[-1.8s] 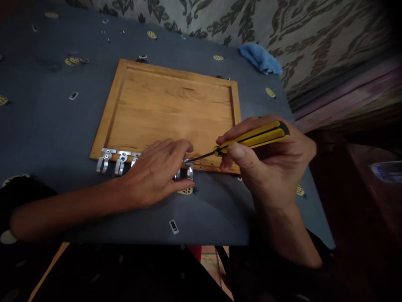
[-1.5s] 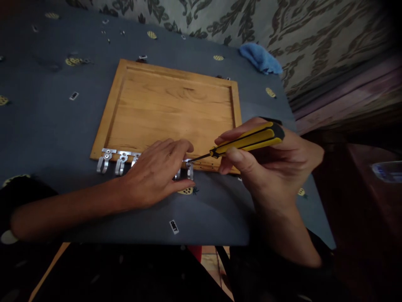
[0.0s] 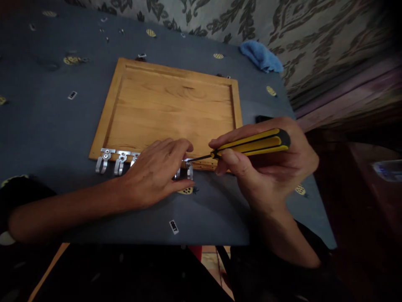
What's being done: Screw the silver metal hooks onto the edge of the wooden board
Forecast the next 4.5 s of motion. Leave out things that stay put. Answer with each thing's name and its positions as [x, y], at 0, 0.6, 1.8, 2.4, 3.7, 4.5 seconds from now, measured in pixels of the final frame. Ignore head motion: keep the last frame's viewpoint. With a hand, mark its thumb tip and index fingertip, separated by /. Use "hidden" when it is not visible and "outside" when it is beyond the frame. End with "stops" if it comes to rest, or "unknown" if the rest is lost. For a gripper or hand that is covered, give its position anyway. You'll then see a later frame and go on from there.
yellow and black screwdriver: [244, 147] [241, 146] [241, 147] [256, 143] [240, 145] [296, 133]
right hand: [217, 147]/[227, 145] [210, 152]/[220, 151] [205, 151]/[224, 155] [224, 143]/[231, 148] [207, 150]/[220, 162] [267, 132]/[249, 138]

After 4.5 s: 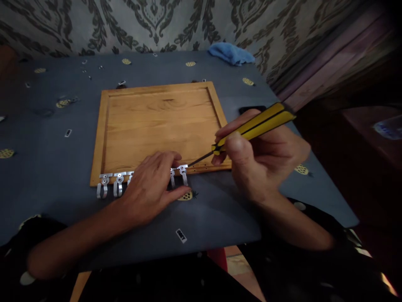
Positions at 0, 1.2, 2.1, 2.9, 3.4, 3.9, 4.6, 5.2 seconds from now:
yellow and black screwdriver: [245, 133] [214, 144] [214, 146] [213, 145] [225, 138] [223, 140] [222, 141] [225, 145]
left hand: [184, 186]/[181, 163] [185, 186]/[182, 164] [189, 182]/[187, 161] [183, 181]/[185, 160] [187, 182]/[183, 161] [191, 181]/[182, 161] stops
right hand: [222, 137]/[214, 143] [188, 153]/[202, 162] [191, 150]/[205, 159] [187, 152]/[202, 153] [201, 143]/[214, 157] [198, 144]/[213, 158] [196, 146]/[213, 159] [202, 150]/[207, 154]

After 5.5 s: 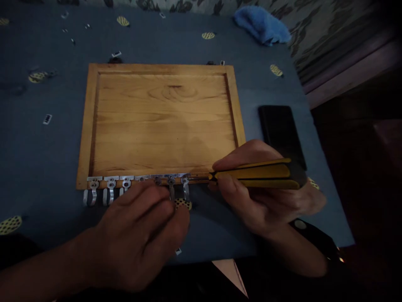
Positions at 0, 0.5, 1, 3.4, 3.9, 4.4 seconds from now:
yellow and black screwdriver: [250, 176] [246, 176] [242, 177] [244, 173] [236, 165] [230, 160]
left hand: [179, 223]/[189, 214] [172, 257]/[174, 250] [172, 217]/[179, 211] [78, 158]/[77, 150] [2, 115]/[4, 107] [45, 67]/[30, 49]
right hand: [217, 166]/[214, 177] [211, 175]/[219, 185] [208, 168]/[213, 183] [214, 165]/[214, 172] unknown

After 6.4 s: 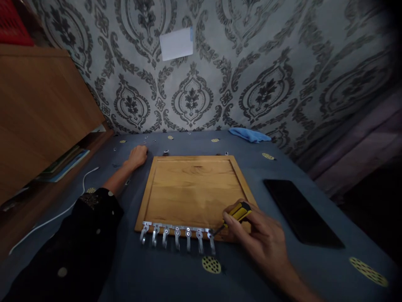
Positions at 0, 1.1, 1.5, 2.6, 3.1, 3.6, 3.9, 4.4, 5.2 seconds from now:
right hand: [225, 210]/[228, 221] [225, 210]/[228, 223] [225, 210]/[228, 224] [224, 212]/[230, 225] [222, 213]/[227, 224] [221, 213]/[230, 229] [221, 215]/[231, 231] [221, 213]/[228, 228] [219, 214]/[228, 229]

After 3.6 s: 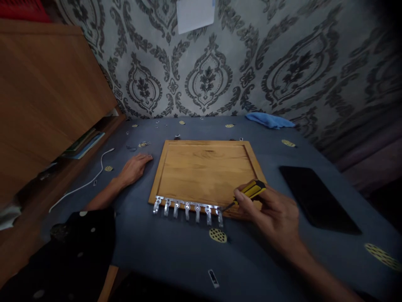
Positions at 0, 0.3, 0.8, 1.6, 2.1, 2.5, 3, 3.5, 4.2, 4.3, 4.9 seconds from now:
left hand: [145, 163]/[154, 160] [139, 165]/[147, 165] [138, 166]/[148, 161] [132, 177]/[141, 170] [134, 184]/[146, 179] [136, 185]/[147, 177] [136, 188]/[141, 186] [137, 194]/[140, 194] [135, 199]/[139, 202] [138, 202]/[141, 205] [142, 206]/[143, 207]

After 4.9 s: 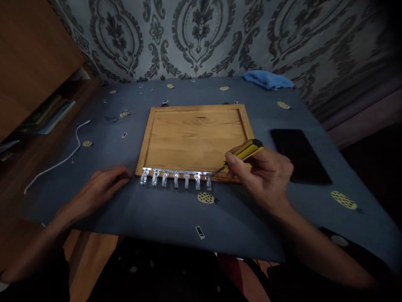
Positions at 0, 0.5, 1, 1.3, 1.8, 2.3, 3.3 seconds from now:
left hand: [129, 179]/[131, 180] [142, 181]/[143, 184] [190, 168]/[189, 171] [209, 172]/[209, 173] [217, 172]/[216, 175] [215, 174]/[213, 176] [223, 173]/[220, 174]
right hand: [224, 153]/[228, 164] [225, 152]/[233, 167] [225, 153]/[234, 168] [223, 155]/[232, 166] [225, 156]/[237, 167] [229, 154]/[245, 170] [229, 156]/[243, 171]

